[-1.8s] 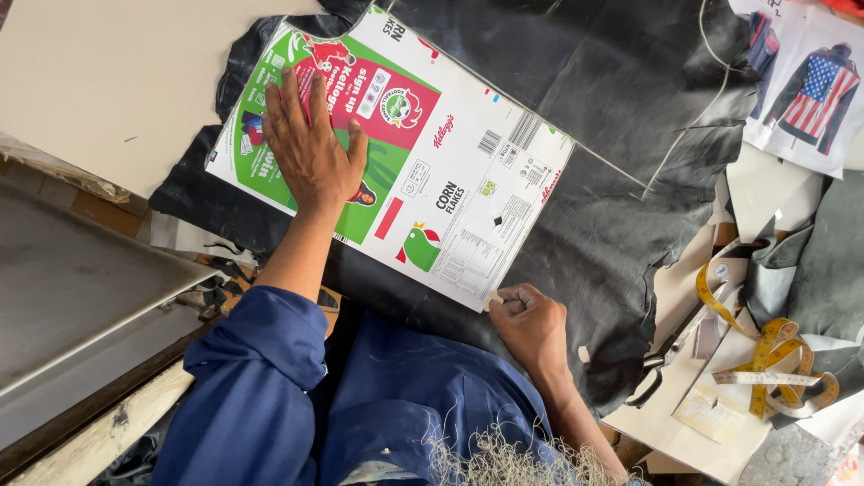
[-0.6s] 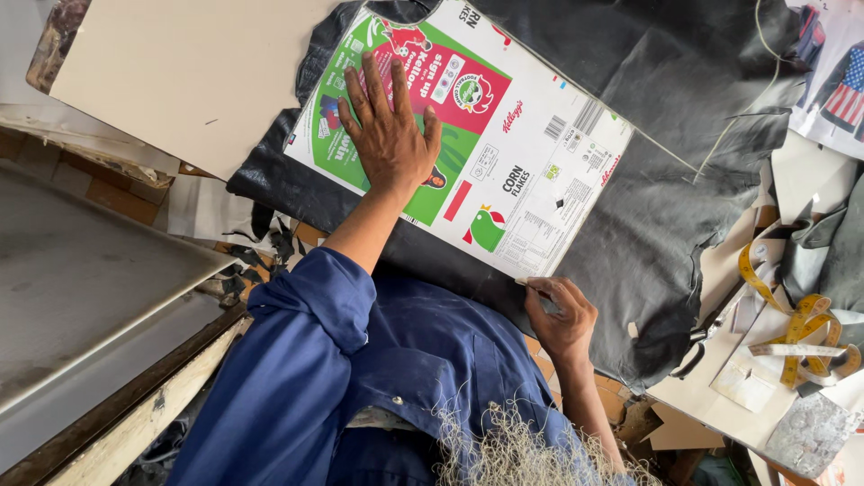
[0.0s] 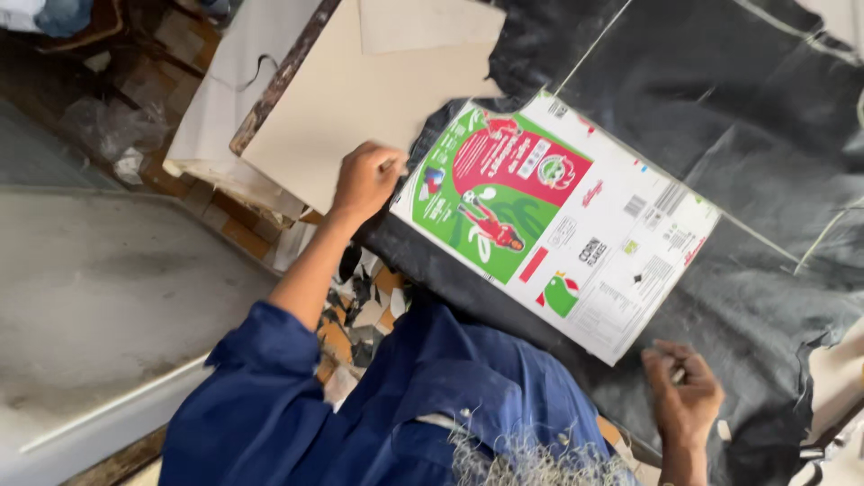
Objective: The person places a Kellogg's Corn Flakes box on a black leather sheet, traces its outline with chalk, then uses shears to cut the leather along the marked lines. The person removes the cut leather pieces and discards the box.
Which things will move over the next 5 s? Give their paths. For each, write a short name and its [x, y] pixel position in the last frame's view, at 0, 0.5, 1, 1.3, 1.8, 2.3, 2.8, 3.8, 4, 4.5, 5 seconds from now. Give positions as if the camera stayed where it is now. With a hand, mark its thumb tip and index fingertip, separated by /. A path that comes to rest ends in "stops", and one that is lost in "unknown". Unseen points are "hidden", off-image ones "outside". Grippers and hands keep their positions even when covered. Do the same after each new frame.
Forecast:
Corn Flakes box cardboard template: [556, 220] [543, 203] [549, 194] [553, 190] [556, 189] [520, 188] [520, 188] [520, 188] [520, 188] [513, 216] [568, 218]
small white chalk: [676, 374] [650, 371] [625, 369] [624, 365] [632, 366] [650, 371] [453, 246] [504, 282] [569, 333] hidden hidden
left hand: [400, 164]/[403, 156] [384, 203]/[386, 177] [387, 193]/[392, 167] [390, 188]/[392, 163] [392, 191]/[394, 164] [365, 162]/[373, 140] [398, 167]/[428, 163] [434, 130]/[403, 129] [433, 134]/[407, 120] [379, 153]/[405, 140] [424, 164]/[435, 115]
right hand: [648, 350]/[654, 341] [593, 354]/[611, 330] [594, 346]/[610, 326] [596, 343]/[612, 323] [601, 344]/[622, 322] [627, 354]/[671, 332] [454, 250]/[455, 241] [500, 289]/[501, 275] [563, 336]/[563, 323] [603, 326]/[585, 317] [646, 324]/[634, 327]

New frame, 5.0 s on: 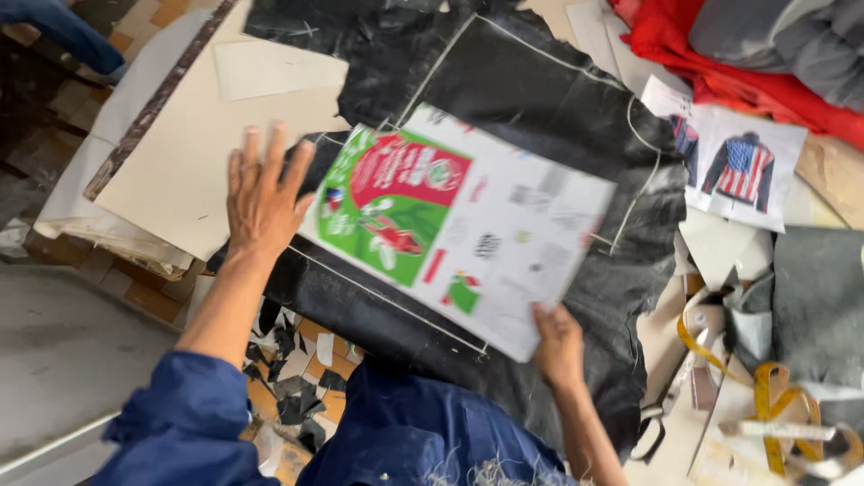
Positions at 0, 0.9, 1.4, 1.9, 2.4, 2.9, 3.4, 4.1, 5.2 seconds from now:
Corn Flakes box cardboard template: [456, 225] [724, 326] [725, 308] [726, 289] stops
large black leather sheet: [527, 121] [527, 121] [527, 121] [527, 121] [438, 200] [438, 200] [314, 197] [314, 201] [449, 191]
left hand: [310, 197]/[309, 152] [413, 249]/[399, 195] [452, 263]/[426, 205] [223, 232]/[179, 237] [233, 261]/[217, 268] [254, 236]/[249, 229] [85, 101]/[53, 89] [70, 181]/[47, 160] unknown
right hand: [546, 309]/[539, 315] [634, 327]/[645, 322] [638, 330]/[651, 324] [566, 381]/[587, 358] [585, 347]/[623, 327] [584, 334]/[596, 325] [432, 396]/[434, 382] [473, 104]/[494, 70] [483, 375]/[485, 398]

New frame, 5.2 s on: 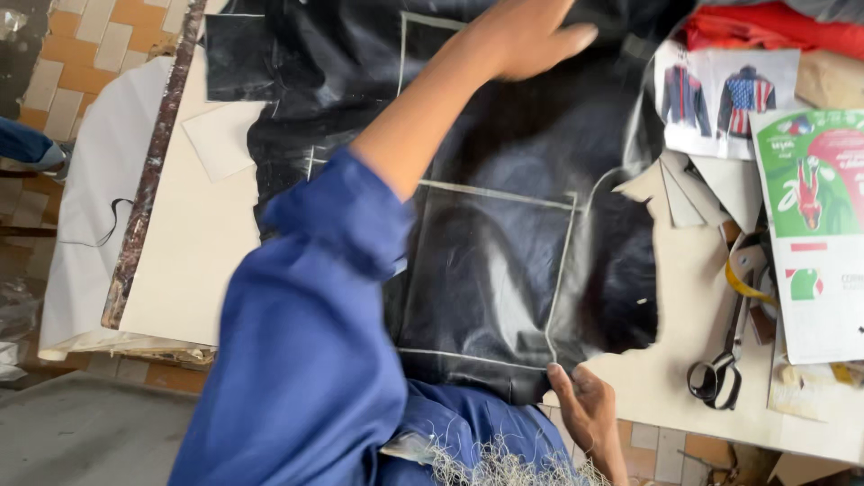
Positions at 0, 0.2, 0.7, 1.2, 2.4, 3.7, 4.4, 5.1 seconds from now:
large black leather sheet: [473, 189] [465, 183] [475, 171] stops
black-handled shears: [726, 354] [726, 354] [726, 354] [726, 354] [540, 466] [571, 379] [598, 334] [600, 295]
right hand: [558, 363]/[565, 385] [612, 351]/[605, 368] [641, 290]/[658, 295] [698, 336]/[718, 341] outside [526, 437]/[518, 471] [548, 372]/[539, 416] [560, 312]/[553, 355]

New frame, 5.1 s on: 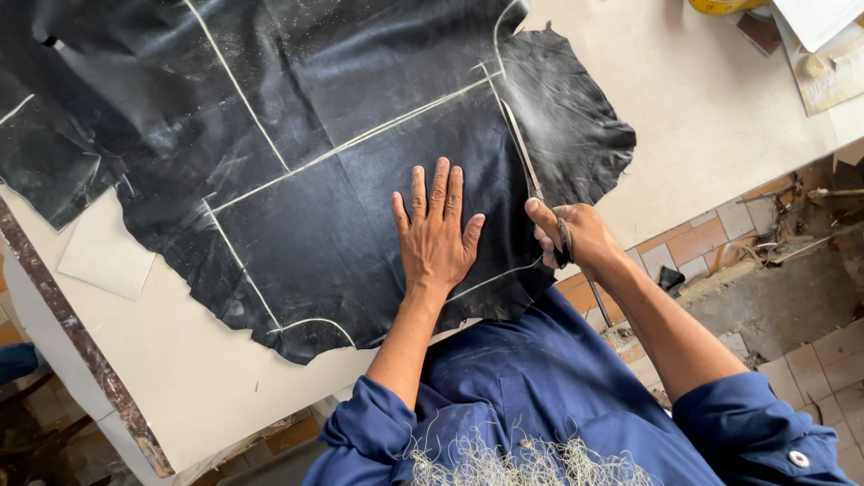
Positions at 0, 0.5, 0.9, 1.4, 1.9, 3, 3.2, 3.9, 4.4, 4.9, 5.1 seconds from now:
black-handled shears: [537, 196] [529, 165] [530, 161] [530, 156] [549, 35] [468, 57] [467, 52] [384, 91] [345, 111] [303, 129] [281, 140]
left hand: [482, 213]/[454, 166] [484, 210]/[454, 163] [483, 207]/[455, 161] [483, 202]/[438, 164] [500, 195]/[453, 160] [501, 191]/[449, 158] [498, 192]/[444, 158] [493, 191]/[437, 157] [492, 190]/[432, 156] stops
right hand: [529, 196]/[547, 239] [519, 169]/[534, 209] [524, 175]/[540, 217] [548, 140]/[554, 201] [571, 53]/[607, 35] [488, 68]/[538, 41] [485, 75]/[532, 38] [406, 101]/[451, 68] [363, 121]/[410, 86] [322, 146]/[368, 106] [301, 147]/[352, 113]

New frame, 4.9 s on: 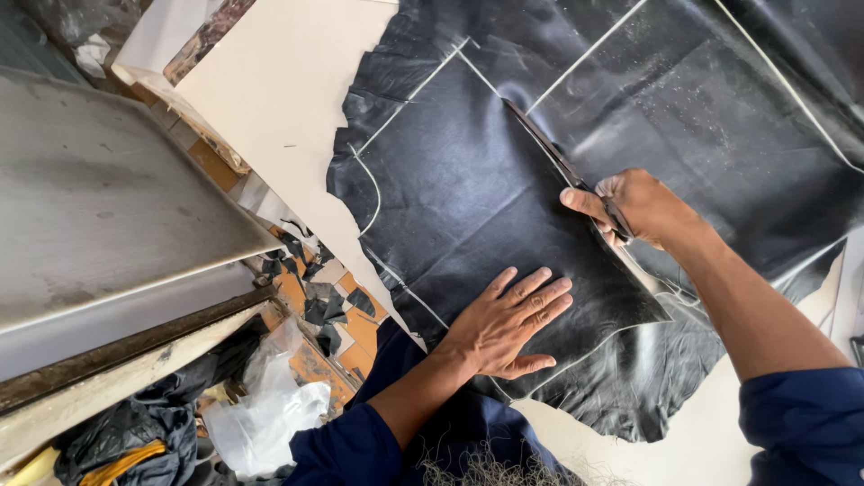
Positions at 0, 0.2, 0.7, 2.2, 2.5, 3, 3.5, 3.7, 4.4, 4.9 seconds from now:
black-handled shears: [572, 178] [558, 160] [524, 119] [295, 228] [296, 218] [316, 182] [338, 152] [346, 143] [381, 116] [403, 397]
black leather panel with curved notch: hidden hidden hidden hidden hidden hidden hidden hidden [442, 216] [482, 224]
left hand: [553, 363]/[567, 295] [551, 363]/[566, 295] [550, 365]/[563, 295] [313, 151]/[316, 150] [314, 151]/[316, 150] [307, 142]/[307, 139] [299, 141]/[303, 137] [299, 142]/[305, 139] [300, 141]/[306, 134] [496, 197]/[515, 174]
right hand: [560, 199]/[603, 230] [555, 179]/[595, 217] [521, 140]/[559, 179] [280, 241]/[258, 249] [271, 228]/[245, 252] [302, 187]/[269, 210] [330, 154]/[298, 181] [343, 144]/[309, 169] [379, 115]/[346, 148] [369, 386]/[366, 403]

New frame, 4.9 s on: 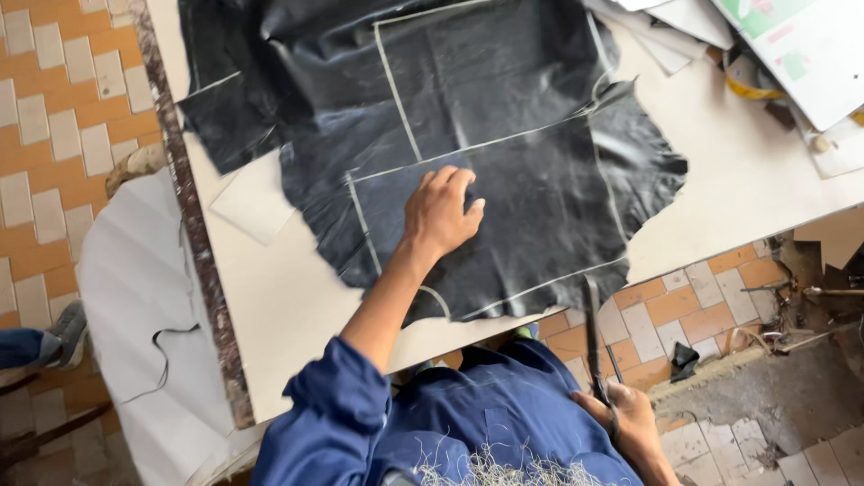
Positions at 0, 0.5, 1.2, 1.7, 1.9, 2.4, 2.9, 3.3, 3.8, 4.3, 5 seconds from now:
black-handled shears: [598, 371] [681, 314] [629, 297] [623, 309] [602, 293] [595, 285] [588, 281] [583, 304] [570, 333] [544, 281] [528, 273]
black leather panel with curved notch: [493, 223] [502, 250] [419, 170] [403, 213] [403, 227] [414, 229] [407, 230] [414, 231] [416, 239] [406, 238] [409, 230]
left hand: [477, 205]/[467, 183] [516, 173]/[502, 168] [458, 229]/[438, 207] [509, 304]/[513, 291] [511, 327]/[515, 320] [508, 328]/[514, 320] [506, 329]/[515, 322] [507, 331]/[515, 320] [500, 330]/[506, 315] [494, 333]/[502, 320] [488, 326]/[500, 319]
right hand: [575, 395]/[589, 408] [666, 337]/[668, 347] [633, 321]/[642, 327] [644, 321]/[650, 346] [628, 307]/[642, 327] [611, 298]/[631, 320] [601, 293]/[633, 318] [591, 313]/[614, 345] [577, 336]/[584, 382] [551, 292]/[543, 334] [531, 284]/[513, 318]

